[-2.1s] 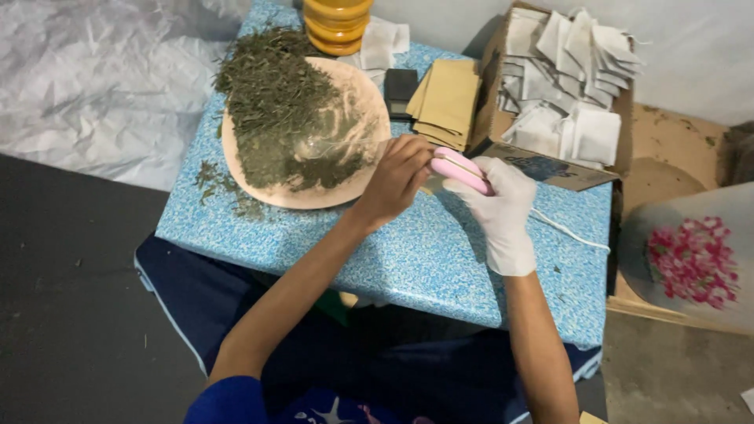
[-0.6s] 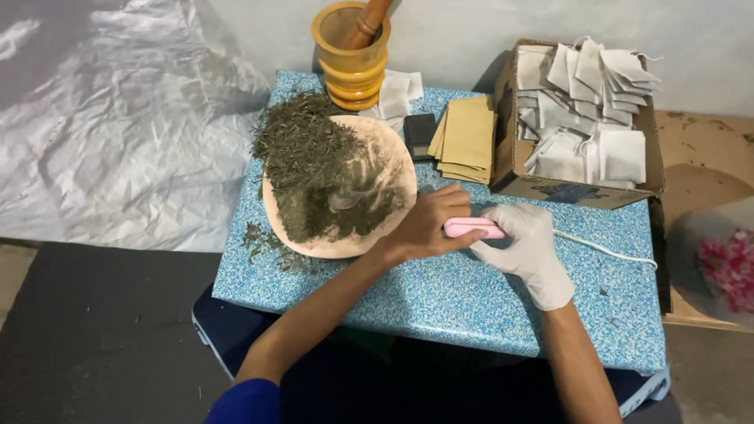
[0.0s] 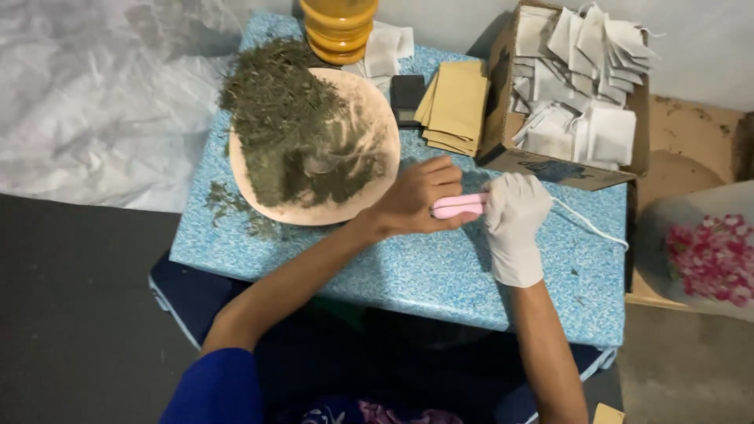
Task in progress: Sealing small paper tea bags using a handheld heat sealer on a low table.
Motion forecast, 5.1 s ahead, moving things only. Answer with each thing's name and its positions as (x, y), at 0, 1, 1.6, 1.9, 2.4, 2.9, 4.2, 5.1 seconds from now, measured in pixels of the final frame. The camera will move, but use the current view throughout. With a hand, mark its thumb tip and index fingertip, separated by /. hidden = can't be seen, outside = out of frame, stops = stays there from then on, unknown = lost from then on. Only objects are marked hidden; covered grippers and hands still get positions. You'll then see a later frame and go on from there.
pink handheld heat sealer: (464, 205) (472, 177) (483, 184) (487, 183) (490, 182) (491, 180) (515, 173) (512, 160)
brown paper pouch: hidden (440, 189) (466, 199) (465, 196) (461, 188) (461, 186) (465, 177) (441, 169)
left hand: (479, 215)/(446, 205) (464, 193)/(452, 184) (482, 192)/(485, 187) (484, 192)/(494, 180) (484, 191)/(492, 181) (485, 189)/(496, 177) (459, 169)/(469, 170) (439, 160)/(449, 162)
right hand: (486, 199)/(492, 195) (499, 164)/(500, 174) (516, 176)/(508, 181) (522, 176)/(510, 179) (525, 173)/(511, 180) (528, 170)/(516, 179) (565, 166)/(546, 183) (510, 187)/(535, 164)

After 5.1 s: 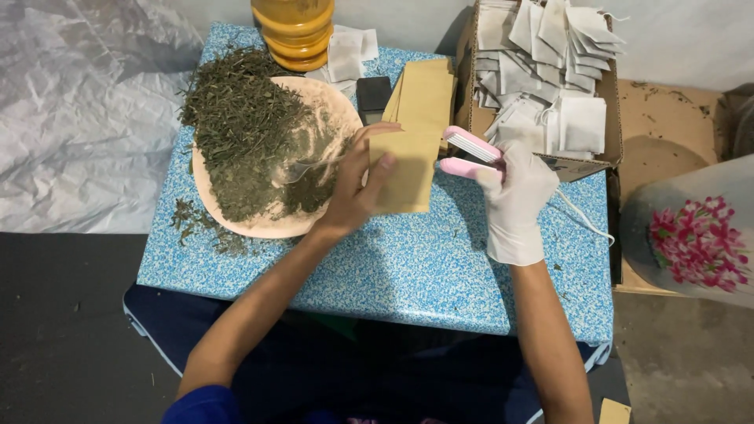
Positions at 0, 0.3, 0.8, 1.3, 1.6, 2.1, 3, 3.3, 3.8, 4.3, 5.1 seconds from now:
pink handheld heat sealer: (475, 157) (467, 161) (450, 170) (446, 172) (447, 172) (446, 178) (420, 201) (420, 199) (423, 203) (422, 204) (445, 189)
brown paper pouch: (403, 171) (412, 170) (423, 180) (424, 189) (424, 191) (420, 197) (408, 225) (406, 222) (420, 221) (422, 216) (425, 208)
left hand: (398, 161)/(412, 163) (400, 159)/(414, 155) (416, 173)/(424, 167) (419, 178)/(430, 172) (418, 178)/(427, 172) (420, 180)/(431, 172) (430, 216)/(410, 199) (429, 201)/(407, 201) (436, 209)/(412, 204) (435, 215)/(410, 205) (432, 205)/(426, 194)
right hand: (473, 185)/(502, 160) (438, 195)/(486, 145) (426, 202)/(463, 162) (423, 196)/(462, 165) (422, 196)/(460, 161) (426, 191)/(458, 171) (408, 211)/(435, 194) (413, 202)/(437, 191) (438, 189)/(453, 191) (437, 200)/(454, 198) (468, 187)/(473, 188)

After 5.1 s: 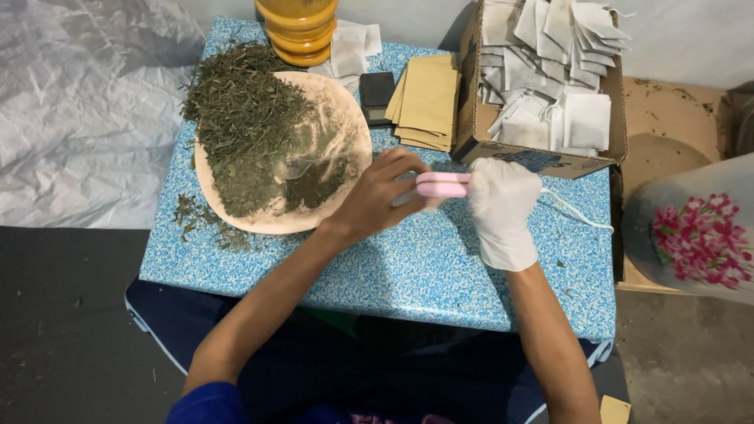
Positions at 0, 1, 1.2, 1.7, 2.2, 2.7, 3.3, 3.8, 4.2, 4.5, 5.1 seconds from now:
pink handheld heat sealer: (449, 185) (453, 182) (454, 181) (456, 179) (457, 176) (458, 176) (470, 171) (480, 169) (487, 164) (494, 160) (493, 160)
brown paper pouch: (429, 204) (429, 197) (429, 196) (429, 194) (428, 192) (427, 189) (424, 184) (423, 181) (421, 177) (421, 172) (413, 168)
left hand: (436, 201)/(430, 190) (444, 188)/(443, 184) (445, 189)/(441, 185) (445, 188)/(446, 182) (444, 186)/(441, 182) (442, 184)/(438, 182) (433, 178)/(426, 177) (426, 173)/(419, 176) (422, 166)/(418, 169) (412, 161)/(410, 165) (406, 158)/(406, 162)
right hand: (472, 182)/(477, 184) (480, 176)/(481, 178) (483, 177)/(482, 178) (484, 172)/(485, 176) (485, 171)/(485, 177) (490, 169)/(489, 175) (500, 166)/(499, 170) (513, 161)/(507, 172) (519, 155)/(512, 168) (513, 148)/(519, 162) (457, 191)/(509, 144)

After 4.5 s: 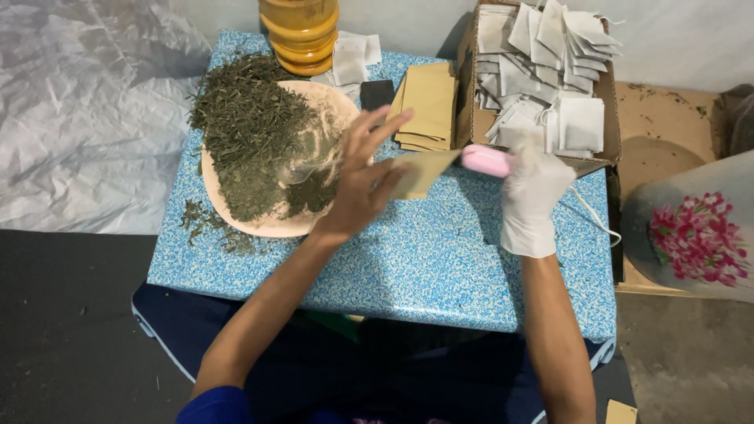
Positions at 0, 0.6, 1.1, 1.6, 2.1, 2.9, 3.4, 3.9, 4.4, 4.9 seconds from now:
pink handheld heat sealer: (492, 163) (490, 161) (466, 166) (460, 169) (448, 172) stops
brown paper pouch: (421, 173) (414, 170) (422, 182) (424, 185) (425, 185) (422, 183) (419, 189) stops
left hand: (412, 163)/(410, 168) (406, 160)/(407, 165) (419, 169)/(421, 169) (425, 174)/(422, 176) (421, 172)/(425, 169) (417, 171)/(418, 169) (417, 175)/(425, 169) (421, 177)/(422, 174) (416, 175)/(422, 175) (416, 171)/(422, 175)
right hand: (510, 150)/(517, 165) (456, 192)/(506, 146) (434, 191)/(482, 153) (427, 191)/(472, 152) (422, 199)/(455, 149) (425, 193)/(458, 167) (428, 194)/(458, 171) stops

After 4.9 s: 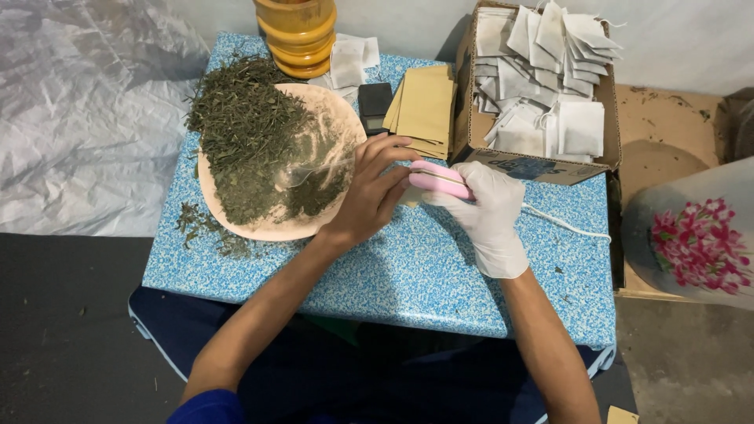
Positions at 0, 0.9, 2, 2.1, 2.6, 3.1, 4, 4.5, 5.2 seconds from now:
pink handheld heat sealer: (442, 180) (450, 177) (456, 173) (457, 173) (462, 171) (466, 170) (447, 173) (435, 178) (434, 183)
brown paper pouch: (412, 193) (411, 190) (409, 182) (409, 183) (407, 179) (404, 177) (392, 173) (409, 190) (408, 195)
left hand: (411, 174)/(418, 178) (413, 173)/(418, 178) (400, 169)/(406, 174) (398, 168)/(403, 174) (396, 165)/(398, 170) (385, 160)/(390, 168) (372, 154)/(376, 166) (406, 177)/(408, 179) (410, 180)/(413, 181)
right hand: (420, 198)/(453, 180) (431, 191)/(461, 180) (437, 188)/(467, 178) (438, 186)/(467, 177) (444, 183)/(475, 177) (447, 184)/(478, 174) (419, 193)/(449, 169) (411, 198)/(441, 172) (415, 201)/(440, 183)

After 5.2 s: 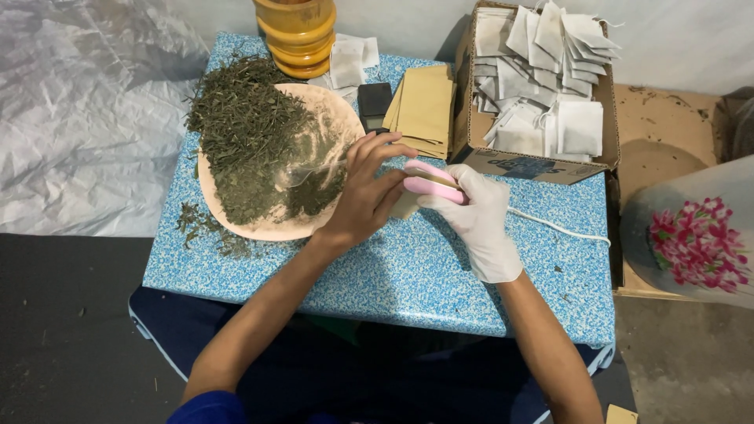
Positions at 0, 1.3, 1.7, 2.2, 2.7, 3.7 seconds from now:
pink handheld heat sealer: (434, 183) (439, 183) (444, 182) (449, 180) (452, 177) (459, 180)
left hand: (410, 180)/(413, 180) (411, 182)/(409, 186) (410, 180)/(406, 186) (407, 177)/(406, 184) (401, 177)/(401, 181) (387, 169)/(390, 174)
right hand: (415, 201)/(440, 183) (418, 197)/(448, 188) (424, 196)/(452, 187) (430, 196)/(457, 188) (433, 194)/(462, 184) (444, 194)/(469, 189)

